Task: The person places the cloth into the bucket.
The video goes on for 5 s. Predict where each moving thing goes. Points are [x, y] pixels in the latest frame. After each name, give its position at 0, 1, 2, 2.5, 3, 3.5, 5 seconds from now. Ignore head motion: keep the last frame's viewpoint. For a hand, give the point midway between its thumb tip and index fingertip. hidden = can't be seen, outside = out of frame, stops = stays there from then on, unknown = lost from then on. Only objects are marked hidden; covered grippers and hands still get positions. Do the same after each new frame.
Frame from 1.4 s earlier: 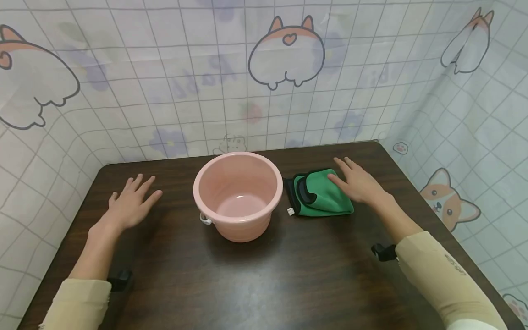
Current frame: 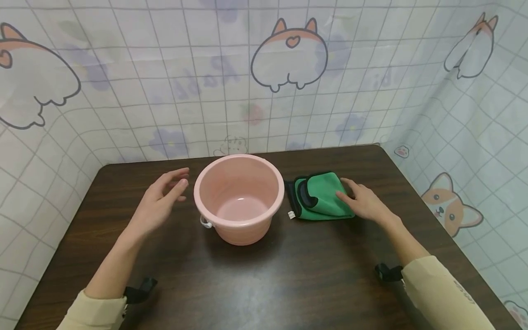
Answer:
green cloth with black trim: [322, 197] [322, 197] [321, 197] [320, 196] [317, 192] [318, 186] [313, 152]
left hand: [191, 175] [201, 176] stops
right hand: [335, 185] [334, 192] [333, 198] [331, 194] [329, 186] [327, 176] [322, 140]

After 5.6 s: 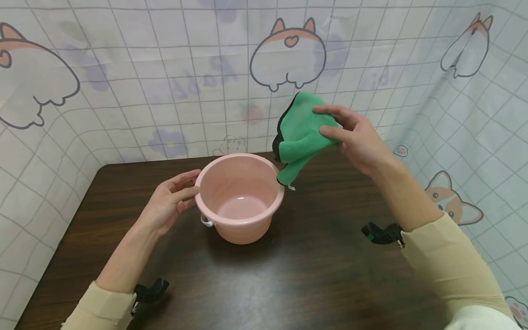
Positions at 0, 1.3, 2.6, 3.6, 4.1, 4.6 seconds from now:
green cloth with black trim: [302, 133] [262, 128] [249, 172] [248, 182] [245, 189] [246, 195]
right hand: [314, 121] [279, 114] [258, 155] [253, 171] [244, 183] [242, 193]

